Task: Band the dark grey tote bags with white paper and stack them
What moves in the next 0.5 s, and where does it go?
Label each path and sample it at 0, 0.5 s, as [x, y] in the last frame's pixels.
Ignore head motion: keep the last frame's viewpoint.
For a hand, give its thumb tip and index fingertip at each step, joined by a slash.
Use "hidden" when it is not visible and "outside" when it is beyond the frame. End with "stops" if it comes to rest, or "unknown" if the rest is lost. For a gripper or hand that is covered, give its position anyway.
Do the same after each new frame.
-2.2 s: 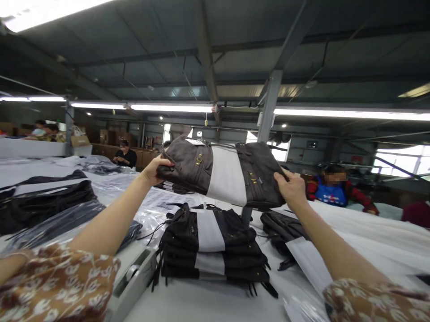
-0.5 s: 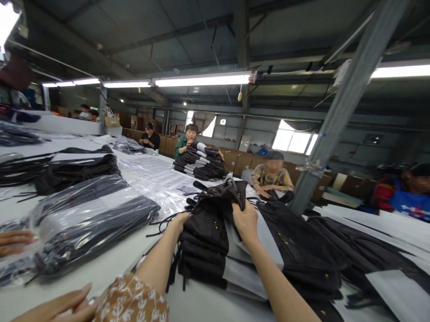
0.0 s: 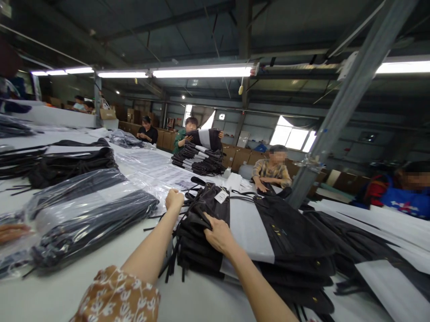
left hand: [191, 191]/[186, 189] [206, 211]/[203, 207]
right hand: [209, 227]/[201, 213] [202, 242]/[206, 220]

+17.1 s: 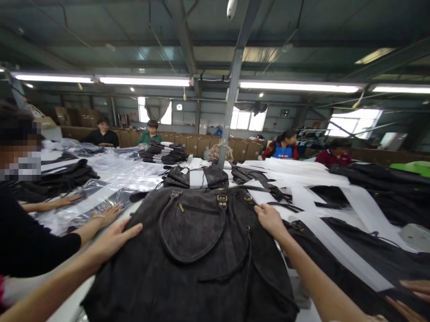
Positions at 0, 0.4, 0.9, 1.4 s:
dark grey tote bag with loop handles: [195, 259] [193, 270] [194, 282] [202, 250]
left hand: [144, 227]/[146, 222] [138, 282]/[140, 277] [139, 276]/[141, 275] [137, 241]/[139, 242]
right hand: [255, 208]/[255, 214] [244, 247]/[245, 257] unknown

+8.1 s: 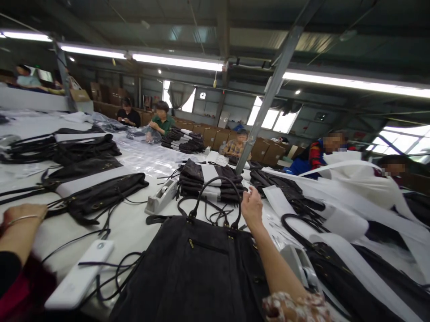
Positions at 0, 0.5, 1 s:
dark grey tote bag with loop handles: [195, 273] [193, 285] [200, 272]
right hand: [235, 201]/[231, 198] [266, 287]/[266, 274] [268, 292]/[260, 270]

